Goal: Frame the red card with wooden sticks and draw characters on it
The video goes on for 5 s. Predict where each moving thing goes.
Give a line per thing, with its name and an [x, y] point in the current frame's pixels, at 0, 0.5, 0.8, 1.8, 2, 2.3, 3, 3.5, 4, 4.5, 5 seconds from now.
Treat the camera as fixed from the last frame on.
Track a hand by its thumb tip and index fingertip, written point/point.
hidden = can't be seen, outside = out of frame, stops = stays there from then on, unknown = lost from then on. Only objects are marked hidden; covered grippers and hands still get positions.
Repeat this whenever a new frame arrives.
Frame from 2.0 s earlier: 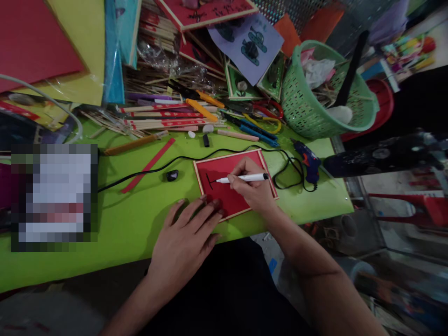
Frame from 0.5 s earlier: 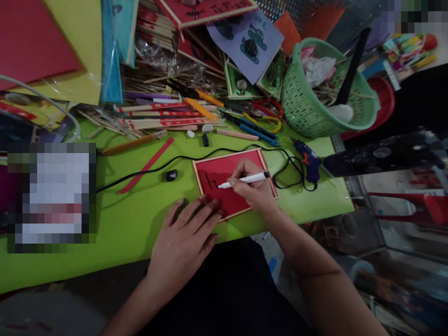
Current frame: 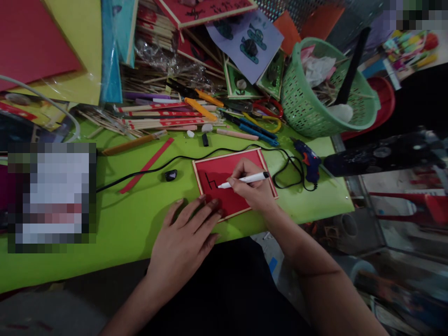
white marker pen with black end: [244, 180] [245, 173] [239, 175] [236, 172] [235, 172] [235, 172] [237, 174] [238, 176] stops
right hand: [229, 179]/[236, 182] [233, 170]/[235, 170] [224, 175]/[230, 174] [221, 170]/[228, 172] [220, 171]/[227, 172] [220, 171]/[227, 172] [221, 172]/[228, 174] [223, 174]/[230, 177] [223, 177]/[231, 179] stops

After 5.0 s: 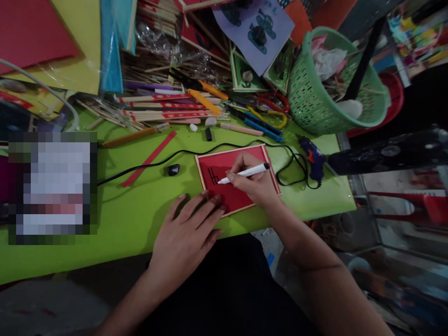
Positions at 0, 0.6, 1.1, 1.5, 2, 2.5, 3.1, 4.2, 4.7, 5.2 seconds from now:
right hand: [227, 175]/[235, 177] [230, 167]/[237, 170] [227, 168]/[233, 171] [227, 168]/[232, 171] [227, 169]/[232, 171] [229, 167]/[236, 171] [231, 166]/[238, 170] [232, 169]/[239, 172] stops

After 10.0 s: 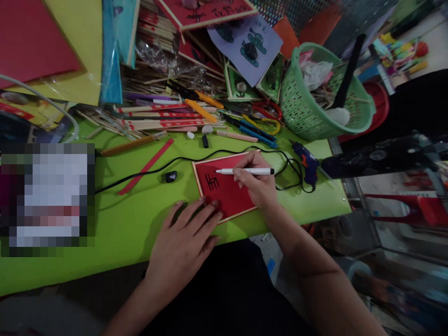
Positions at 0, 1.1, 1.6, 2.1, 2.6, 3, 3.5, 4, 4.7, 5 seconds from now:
white marker pen with black end: [245, 172] [236, 171] [235, 169] [234, 170] [232, 170] [232, 170] [232, 169] stops
right hand: [233, 169]/[239, 171] [223, 171]/[229, 171] [223, 169]/[229, 169] [222, 170]/[227, 170] [220, 170]/[225, 171] [220, 170]/[224, 171] [221, 170]/[225, 172] [222, 169]/[227, 171] stops

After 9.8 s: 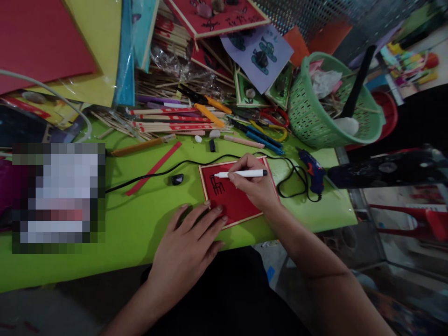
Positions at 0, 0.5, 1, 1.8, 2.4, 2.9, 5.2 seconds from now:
white marker pen with black end: [242, 174] [242, 174] [249, 171] [285, 171] [307, 175] [319, 167] [329, 171]
left hand: [219, 236]/[227, 219] [220, 236]/[227, 219] [219, 237]/[228, 219] [233, 193]/[248, 154] [219, 162]/[213, 159] [221, 159]/[217, 160] outside
right hand: [230, 174]/[234, 175] [231, 174]/[235, 176] [237, 170]/[240, 171] [274, 167]/[274, 172] [307, 170]/[300, 174] [318, 160]/[312, 167] [322, 164]/[308, 167]

